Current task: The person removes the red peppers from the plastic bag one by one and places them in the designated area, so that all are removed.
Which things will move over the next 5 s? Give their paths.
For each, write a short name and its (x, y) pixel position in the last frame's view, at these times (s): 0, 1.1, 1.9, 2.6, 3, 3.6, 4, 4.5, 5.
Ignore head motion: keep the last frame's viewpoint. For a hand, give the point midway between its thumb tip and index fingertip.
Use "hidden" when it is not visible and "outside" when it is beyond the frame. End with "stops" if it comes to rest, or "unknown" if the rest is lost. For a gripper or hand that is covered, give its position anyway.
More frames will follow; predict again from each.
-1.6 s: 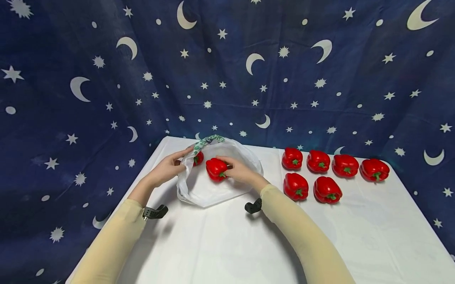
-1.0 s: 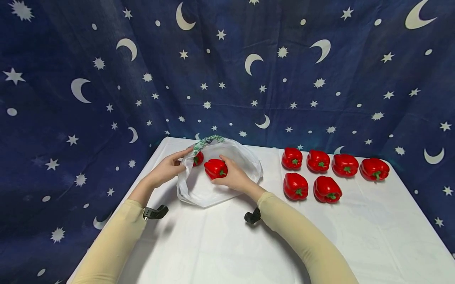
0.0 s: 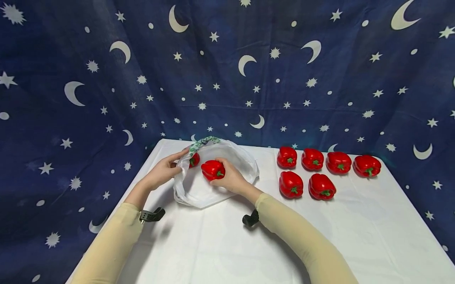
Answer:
red bell pepper: (213, 170) (276, 164) (336, 165) (358, 177) (356, 185) stops
right hand: (214, 171) (279, 165) (343, 165) (365, 179) (362, 186) (362, 189) (360, 188) (361, 189) (364, 187)

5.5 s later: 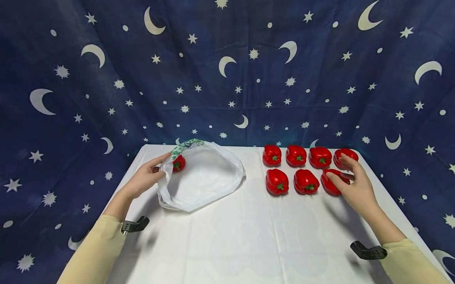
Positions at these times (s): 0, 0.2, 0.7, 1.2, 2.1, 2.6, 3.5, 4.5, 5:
red bell pepper: (178, 163) (178, 163) (178, 163) (178, 163) (176, 162) (177, 163) (181, 170) (192, 181) (192, 181)
right hand: (337, 165) (302, 167) (234, 179) (199, 179) (179, 162) (178, 161) (188, 169) (194, 180) (192, 182)

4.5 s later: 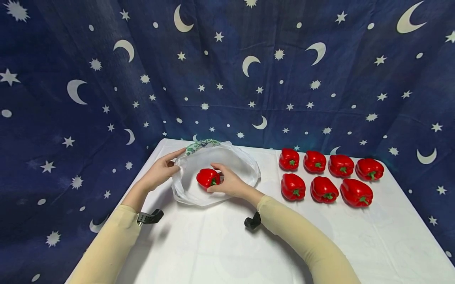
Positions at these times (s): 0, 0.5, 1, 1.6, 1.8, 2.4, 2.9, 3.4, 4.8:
red bell pepper: (208, 178) (208, 178) (208, 179) (217, 172) (224, 171) (256, 165) (292, 164) (322, 167) (394, 183)
right hand: (210, 177) (207, 179) (207, 179) (218, 174) (225, 172) (259, 166) (295, 164) (328, 167) (399, 181)

